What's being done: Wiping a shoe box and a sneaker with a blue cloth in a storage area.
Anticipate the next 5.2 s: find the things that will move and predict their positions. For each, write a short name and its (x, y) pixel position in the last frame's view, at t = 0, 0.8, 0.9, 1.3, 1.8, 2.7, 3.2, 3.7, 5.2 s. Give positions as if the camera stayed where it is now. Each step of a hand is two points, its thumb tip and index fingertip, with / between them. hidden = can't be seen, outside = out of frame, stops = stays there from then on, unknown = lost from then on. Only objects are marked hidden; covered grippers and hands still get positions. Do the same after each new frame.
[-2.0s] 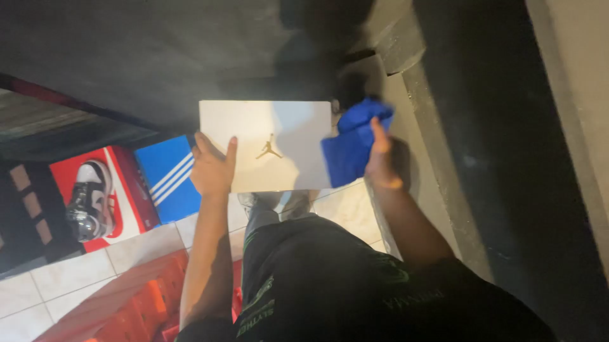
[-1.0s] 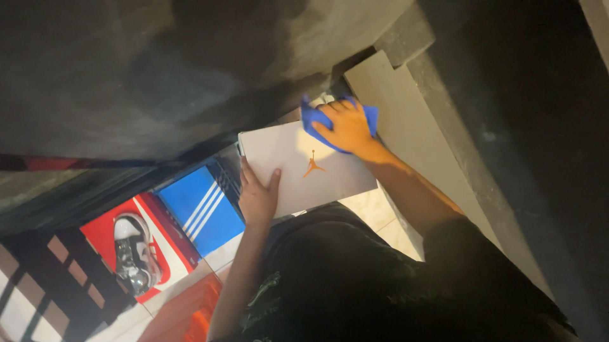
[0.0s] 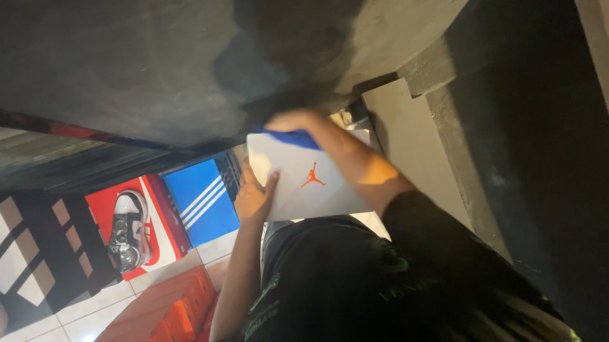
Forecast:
blue cloth: (290, 139) (267, 137) (275, 137) (333, 135) (343, 130) (341, 129) (274, 129) (277, 132) (340, 134)
right hand: (279, 134)/(268, 129) (245, 133)/(247, 130) (251, 132)/(252, 129) (307, 118)/(307, 123) (324, 118)/(323, 108) (305, 137)/(322, 127) (245, 130)/(256, 127) (252, 135)/(259, 129) (324, 116)/(322, 126)

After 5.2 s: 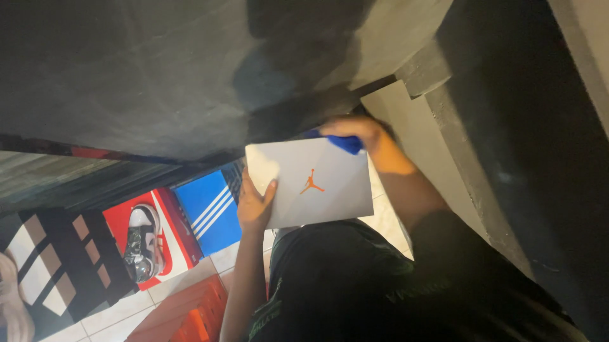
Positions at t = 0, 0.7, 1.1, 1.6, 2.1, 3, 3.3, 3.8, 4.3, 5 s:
blue cloth: (343, 142) (355, 142) (270, 150) (342, 139) (327, 140) (335, 144) (336, 143) (287, 174) (286, 186) (272, 201)
left hand: (274, 182)/(245, 168) (277, 183)/(248, 170) (279, 181)/(249, 169) (280, 181)/(250, 168) (281, 181)/(251, 161) (281, 184)/(259, 162) (282, 185)/(260, 165) (296, 201)/(285, 177) (309, 213)/(304, 185) (276, 211)/(255, 187)
right hand: (325, 125)/(325, 134) (333, 133)/(338, 133) (246, 144)/(253, 148) (324, 131)/(323, 133) (303, 135)/(314, 137) (322, 135)/(319, 135) (330, 139)/(329, 129) (302, 196)/(288, 171) (321, 173)/(329, 145) (315, 177)/(324, 149)

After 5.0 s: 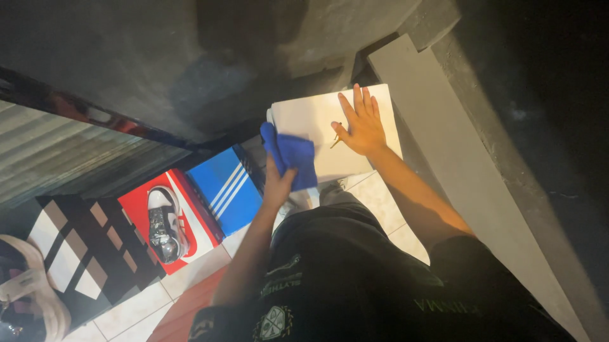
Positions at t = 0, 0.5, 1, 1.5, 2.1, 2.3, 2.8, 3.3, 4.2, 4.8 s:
blue cloth: (290, 156) (285, 138) (282, 116) (293, 164) (288, 164) (286, 161) (273, 138) (273, 125) (270, 125) (270, 129)
left hand: (295, 164)/(271, 144) (286, 143)/(270, 132) (286, 119)/(267, 102) (298, 165)/(279, 151) (294, 161)/(276, 153) (291, 157)/(275, 150) (276, 136)/(264, 131) (273, 116)/(263, 116) (266, 125)/(258, 112) (264, 125)/(251, 107)
right hand: (333, 125)/(340, 96) (332, 124)/(339, 96) (332, 125)/(339, 96) (332, 124)/(340, 95) (330, 124)/(338, 95) (327, 123)/(335, 93) (322, 140)/(310, 117) (320, 141)/(309, 121) stops

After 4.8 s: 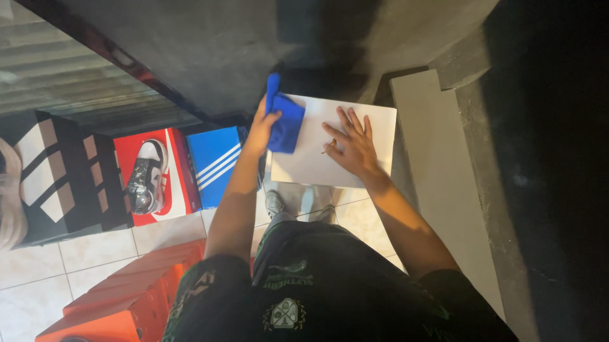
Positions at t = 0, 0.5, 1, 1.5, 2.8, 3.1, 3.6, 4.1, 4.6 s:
blue cloth: (284, 118) (278, 166) (283, 134) (269, 163) (325, 177) (297, 169) (290, 167) (280, 164) (287, 123)
left hand: (279, 113)/(271, 91) (277, 157)/(273, 137) (281, 120)/(274, 109) (261, 153)/(255, 148) (316, 176)/(303, 178) (289, 172)/(276, 173) (281, 166)/(269, 165) (260, 161)/(262, 153) (290, 91)/(288, 94)
right hand: (326, 147)/(323, 125) (326, 147)/(322, 125) (326, 147)/(323, 125) (332, 144)/(328, 123) (330, 139)/(327, 117) (333, 136)/(330, 115) (329, 137)/(328, 115) (327, 138)/(326, 116) (334, 146)/(331, 123)

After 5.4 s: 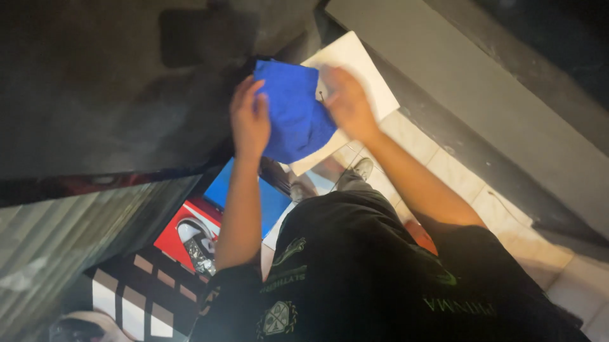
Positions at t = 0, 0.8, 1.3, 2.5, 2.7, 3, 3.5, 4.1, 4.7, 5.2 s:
blue cloth: (290, 110) (285, 107) (309, 88) (344, 86) (337, 69) (367, 104) (355, 79) (348, 68) (350, 68) (380, 127)
white Jordan shoe box: (324, 101) (324, 101) (324, 101) (341, 90) (346, 91) (356, 87) (345, 102) (347, 101) (353, 103) (352, 104)
left hand: (261, 95)/(263, 82) (248, 125)/(241, 105) (245, 129)/(242, 109) (244, 120)/(241, 102) (261, 112)/(242, 103) (266, 113)/(246, 103) (266, 116)/(245, 106) (268, 112)/(247, 102) stops
right hand: (325, 101)/(321, 78) (293, 129)/(280, 117) (306, 112)/(300, 86) (351, 78)/(352, 70) (337, 66)/(336, 50) (373, 93)/(366, 92) (354, 70)/(346, 68) (343, 55)/(340, 58) (347, 55)/(343, 58) (385, 117)/(380, 118)

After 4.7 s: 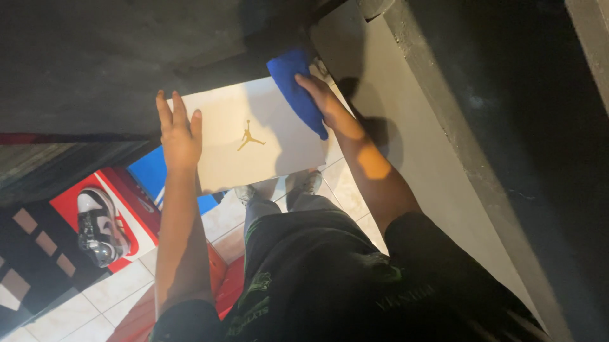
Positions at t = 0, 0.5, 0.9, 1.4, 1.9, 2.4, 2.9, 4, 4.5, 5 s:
blue cloth: (296, 90) (317, 158) (327, 160) (310, 138) (267, 151) (249, 157) (295, 143) (253, 158) (283, 152) (290, 151)
white Jordan shoe box: (248, 136) (247, 135) (255, 117) (264, 106) (263, 100) (262, 103) (261, 106) (265, 106) stops
left hand: (197, 112)/(175, 94) (198, 112)/(175, 90) (218, 79)/(213, 66) (235, 69)/(220, 67) (236, 65)/(221, 60) (238, 67)/(222, 60) (238, 71)/(224, 64) (244, 71)/(229, 67) (247, 77)/(232, 70) (248, 78)/(233, 72)
right hand: (291, 76)/(295, 77) (323, 149)/(321, 148) (338, 153)/(331, 151) (319, 127)/(315, 125) (276, 133)/(278, 139) (249, 140)/(254, 144) (294, 126)/(302, 134) (261, 137)/(262, 141) (291, 132)/(292, 137) (305, 132)/(302, 139)

